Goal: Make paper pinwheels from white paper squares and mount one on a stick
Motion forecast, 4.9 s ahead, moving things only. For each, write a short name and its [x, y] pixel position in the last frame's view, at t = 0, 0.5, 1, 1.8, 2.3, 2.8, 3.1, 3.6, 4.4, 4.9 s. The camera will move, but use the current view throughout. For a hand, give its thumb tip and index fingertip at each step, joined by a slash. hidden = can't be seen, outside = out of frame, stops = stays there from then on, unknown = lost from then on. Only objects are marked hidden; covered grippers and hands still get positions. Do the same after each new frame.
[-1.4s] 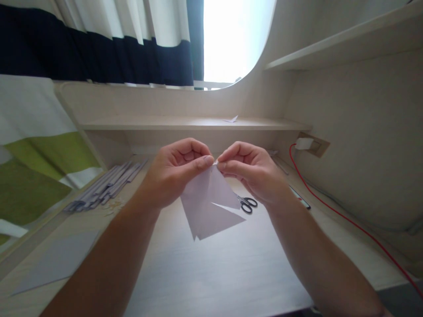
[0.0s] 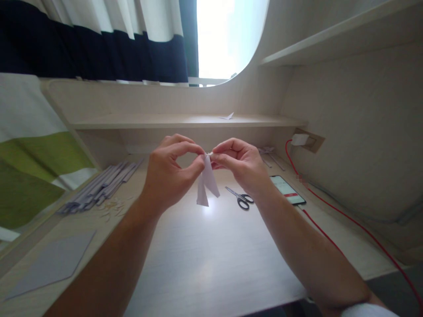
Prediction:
right hand: [209, 156]/[214, 153] [208, 157]/[213, 156] [209, 159]/[209, 155] [211, 155]/[210, 156] [205, 158]/[210, 156] [206, 156]/[209, 160] [208, 156]/[210, 162] [207, 159]/[210, 163] [208, 158]/[213, 164] [210, 158]/[213, 154]

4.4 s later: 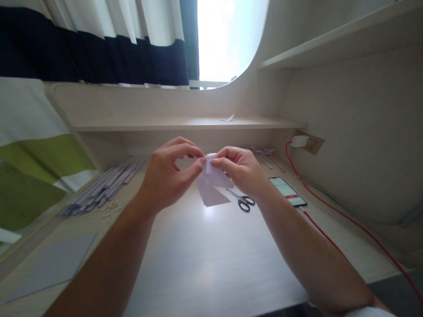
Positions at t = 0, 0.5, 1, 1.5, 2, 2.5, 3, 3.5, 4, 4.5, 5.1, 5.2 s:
white paper pinwheel: [213, 182] [213, 182] [198, 186] [207, 170] [214, 164] [210, 166] [213, 179] [208, 175] [206, 178] stops
left hand: [204, 159]/[208, 161] [204, 158]/[207, 160] [206, 160]/[208, 161] [198, 151]/[196, 145] [206, 158]/[205, 160] [196, 155]/[192, 157] [203, 163]/[201, 166] [201, 157]/[197, 159] [206, 156]/[205, 154] [206, 155]/[206, 154] [208, 157]/[206, 155] [208, 157]/[207, 155]
right hand: [209, 160]/[213, 166] [211, 160]/[214, 156] [209, 157]/[208, 162] [221, 145]/[216, 149] [231, 139]/[224, 142] [226, 142]/[224, 143] [225, 149]/[221, 153] [221, 150]/[217, 155] [217, 151]/[215, 156] stops

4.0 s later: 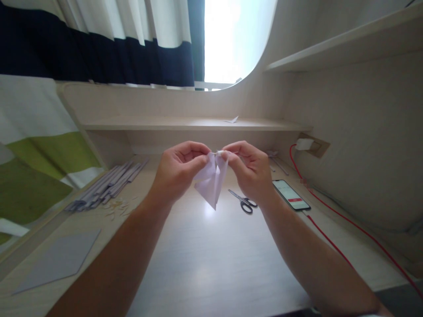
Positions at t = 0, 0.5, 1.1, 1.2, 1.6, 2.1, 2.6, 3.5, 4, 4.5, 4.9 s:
white paper pinwheel: [211, 179] [210, 180] [211, 180] [211, 181] [212, 181] [210, 188] [207, 189] [205, 187] [203, 188] [201, 195] [204, 196]
left hand: [212, 157]/[211, 155] [212, 155]/[212, 154] [214, 157]/[212, 156] [214, 158]/[212, 156] [217, 159]/[214, 158] [215, 162]/[214, 163] [212, 163]/[213, 164] [211, 159]/[210, 165] [211, 159]/[210, 165] [211, 162]/[211, 169] [212, 166]/[212, 169]
right hand: [224, 152]/[221, 157] [223, 153]/[220, 157] [222, 152]/[221, 158] [223, 152]/[221, 158] [223, 154]/[222, 159] [222, 157]/[221, 163] [221, 159]/[219, 167] [219, 160]/[219, 164] [221, 157]/[219, 163] [219, 166]/[218, 169] [218, 168]/[215, 173]

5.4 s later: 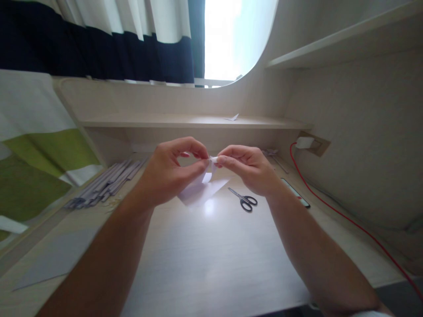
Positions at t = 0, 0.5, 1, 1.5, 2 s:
white paper pinwheel: [201, 188] [199, 187] [201, 179] [205, 180] [207, 178]
left hand: [209, 163]/[209, 161] [209, 165]/[211, 165] [211, 163]/[214, 164] [212, 166]/[215, 168] [212, 166]/[214, 168]
right hand: [216, 161]/[214, 166] [211, 166]/[213, 169] [212, 169]/[211, 157] [214, 175]/[213, 171] [212, 175]/[215, 171]

